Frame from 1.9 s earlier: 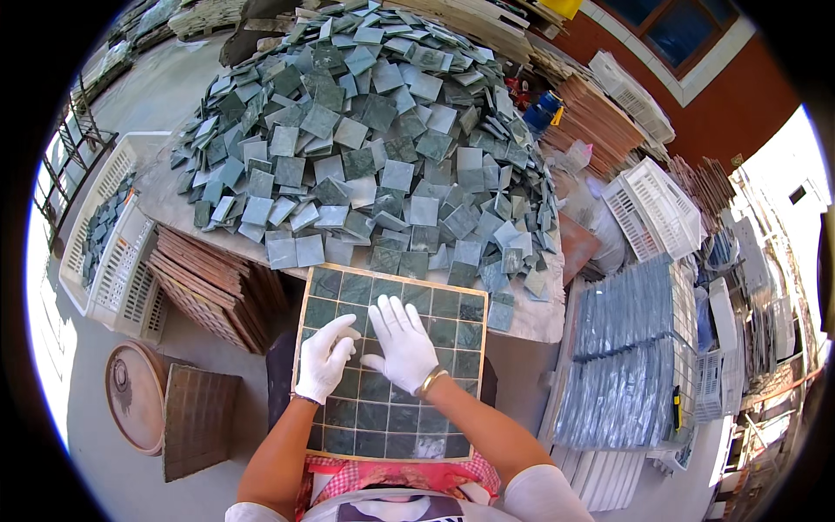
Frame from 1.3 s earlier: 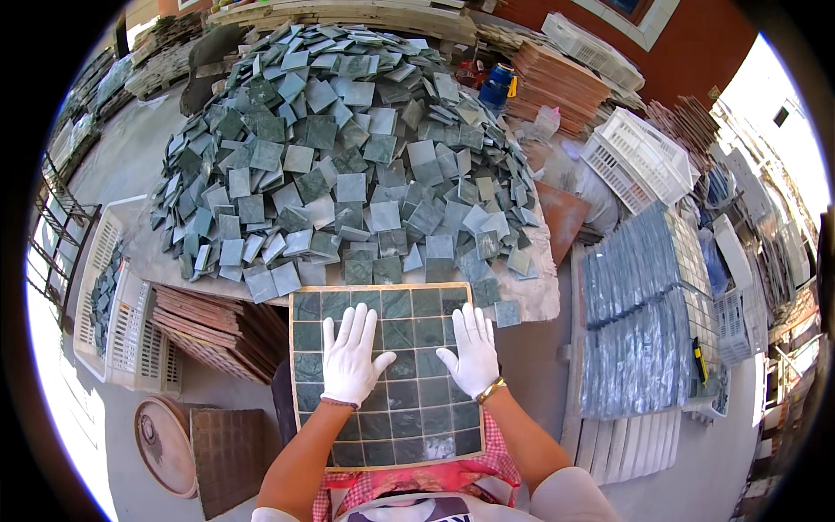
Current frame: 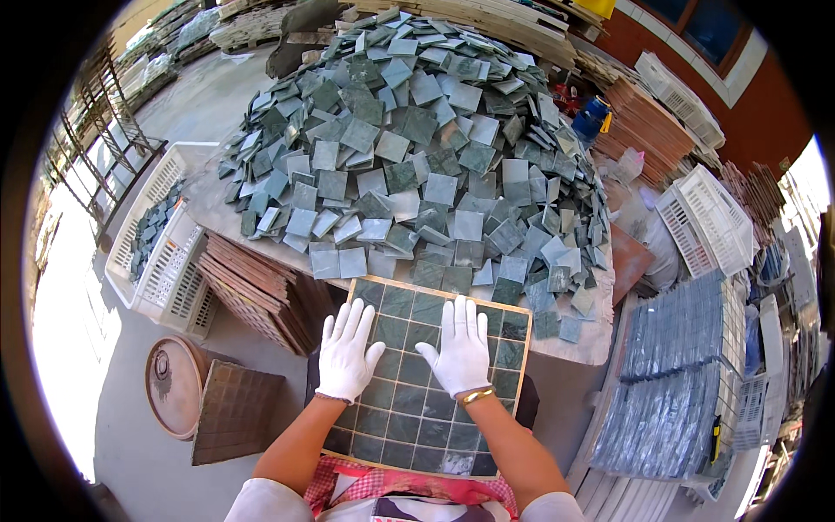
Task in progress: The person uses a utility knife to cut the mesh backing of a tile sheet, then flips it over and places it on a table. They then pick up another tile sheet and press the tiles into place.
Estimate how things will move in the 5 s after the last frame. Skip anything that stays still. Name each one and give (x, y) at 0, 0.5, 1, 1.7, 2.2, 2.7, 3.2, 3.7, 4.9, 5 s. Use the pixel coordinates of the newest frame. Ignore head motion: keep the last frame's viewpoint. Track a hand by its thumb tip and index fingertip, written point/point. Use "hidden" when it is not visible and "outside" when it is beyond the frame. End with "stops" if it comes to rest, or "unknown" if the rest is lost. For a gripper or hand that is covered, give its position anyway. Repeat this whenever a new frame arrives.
tan square grid mold board: (236, 412) (236, 412) (236, 412) (238, 410) (197, 400) (183, 376) (288, 371) (391, 394) (380, 394) (382, 394)
left hand: (380, 346)/(368, 309) (293, 399)/(288, 388) (369, 434)/(334, 385) (231, 413)/(221, 406) (154, 425)/(155, 426) (124, 429)/(127, 417) (191, 406)/(196, 386) (300, 394)/(303, 388) (295, 417)/(290, 385) (295, 418)/(291, 387)
right hand: (421, 345)/(453, 304) (361, 469)/(343, 438) (477, 440)/(493, 405) (483, 434)/(495, 404) (455, 414)/(456, 387) (378, 412)/(397, 354) (430, 404)/(426, 394) (501, 422)/(510, 430) (412, 401)/(424, 356) (410, 406)/(423, 361)

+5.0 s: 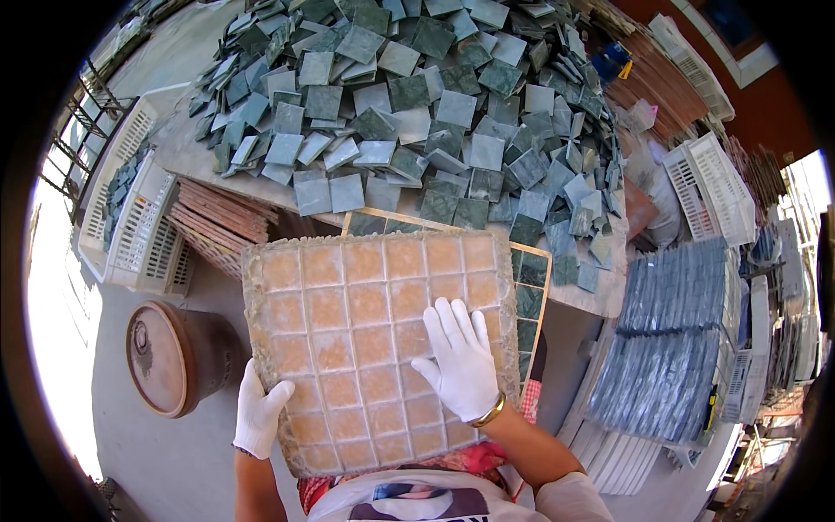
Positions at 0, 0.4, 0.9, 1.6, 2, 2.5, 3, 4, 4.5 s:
tan square grid mold board: (382, 350) (378, 349) (398, 338) (384, 348) (395, 346) stops
black and yellow utility knife: (710, 410) (710, 410) (710, 410) (706, 397) (651, 356) (432, 384) (443, 420) (438, 402) (458, 279)
left hand: (286, 388)/(278, 350) (283, 386)/(274, 348) (290, 375)/(275, 341) (282, 376)/(276, 350) (287, 366)/(271, 338) (385, 415)/(399, 399) (372, 411)/(393, 424) (437, 460)/(434, 449) (425, 434)/(433, 404)
right hand: (415, 363)/(430, 311) (417, 377)/(433, 332) (627, 346)/(644, 332) (701, 397)/(712, 391) (667, 358)/(663, 345) (454, 390)/(462, 351) (434, 430)/(419, 403) (440, 403)/(430, 384) (442, 289)/(465, 272)

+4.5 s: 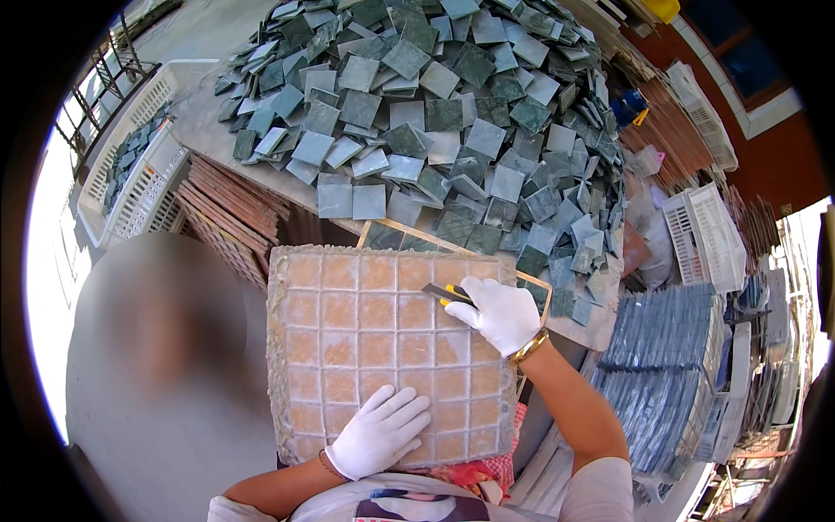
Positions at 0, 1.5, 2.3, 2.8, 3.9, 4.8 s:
right hand: (450, 307)/(472, 295) (476, 324)/(469, 282) (482, 315)/(467, 291) (484, 311)/(463, 287) (491, 312)/(468, 288) (489, 319)/(465, 299)

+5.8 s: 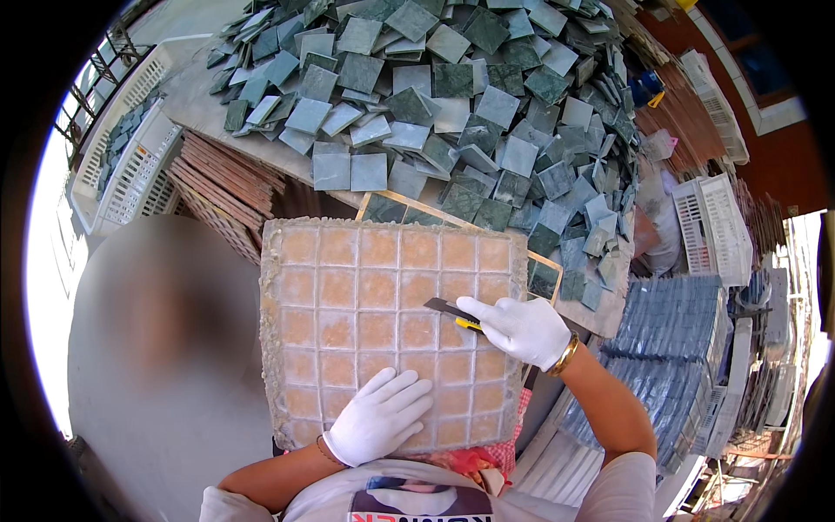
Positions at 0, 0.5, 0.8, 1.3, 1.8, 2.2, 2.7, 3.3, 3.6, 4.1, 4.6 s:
black and yellow utility knife: (475, 324) (460, 355) (450, 354) (438, 354) (457, 356) (422, 368) (468, 356) (472, 354) (478, 334) (474, 356) (473, 343)
left hand: (418, 427)/(428, 402) (415, 422)/(421, 403) (412, 419)/(421, 401) (413, 419)/(420, 401) (414, 420)/(421, 401) (416, 419)/(423, 401) (388, 411)/(392, 400) (383, 410)/(388, 397) stops
right hand: (487, 324)/(464, 297) (462, 351)/(463, 311) (454, 352)/(457, 314) (439, 352)/(446, 314) (457, 351)/(467, 312) (429, 362)/(437, 323) (476, 360)/(468, 324) (486, 353)/(462, 328) (491, 337)/(465, 312) (486, 360)/(461, 339) (483, 342)/(458, 322)

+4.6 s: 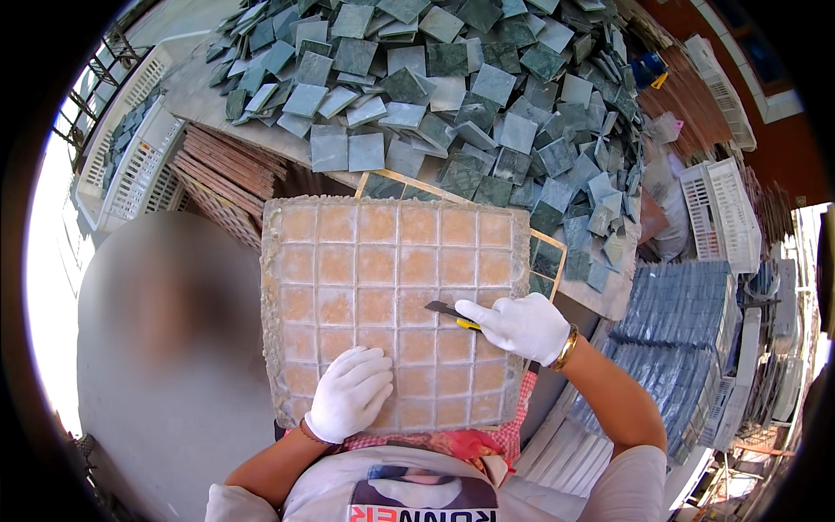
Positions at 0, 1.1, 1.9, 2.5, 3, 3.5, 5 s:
black and yellow utility knife: (475, 322) (476, 317) (477, 330) (439, 303) (441, 307) (446, 333) (436, 364)
left hand: (386, 386)/(390, 374) (385, 384)/(389, 374) (387, 384)/(391, 375) (357, 381)/(361, 362) (298, 346)/(278, 300) stops
right hand: (486, 322)/(460, 302) (487, 321)/(461, 297) (490, 336)/(464, 310) (452, 304)/(428, 281) (452, 315)/(425, 291) (459, 333)/(431, 306) (449, 366)/(419, 344)

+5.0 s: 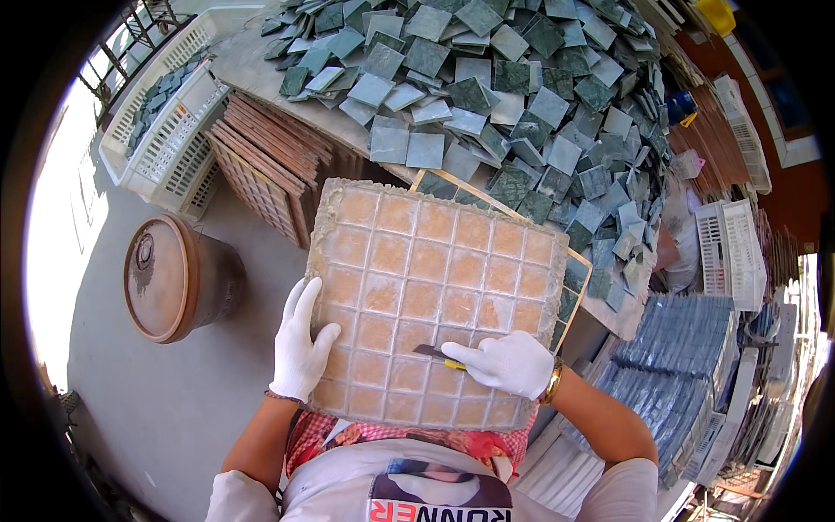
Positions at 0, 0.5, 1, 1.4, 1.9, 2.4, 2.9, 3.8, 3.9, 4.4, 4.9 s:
black and yellow utility knife: (461, 363) (457, 372) (429, 366) (399, 333) (393, 361) (398, 345) (408, 290) (396, 318) (407, 273) (418, 247) (413, 284)
left hand: (328, 328)/(313, 282) (319, 329)/(314, 283) (311, 313)/(313, 278) (304, 303)/(319, 278) (300, 303)/(319, 280) (298, 297)/(320, 277) (298, 303)/(316, 281) (300, 307)/(316, 283) unknown
right hand: (472, 366)/(446, 342) (470, 376)/(444, 352) (439, 371)/(414, 344) (410, 338)/(386, 313) (410, 364)/(382, 337) (409, 362)/(385, 331) (419, 295)/(398, 267) (410, 315)/(388, 289) (417, 277)/(396, 247) (429, 248)/(407, 224) (422, 282)/(400, 260)

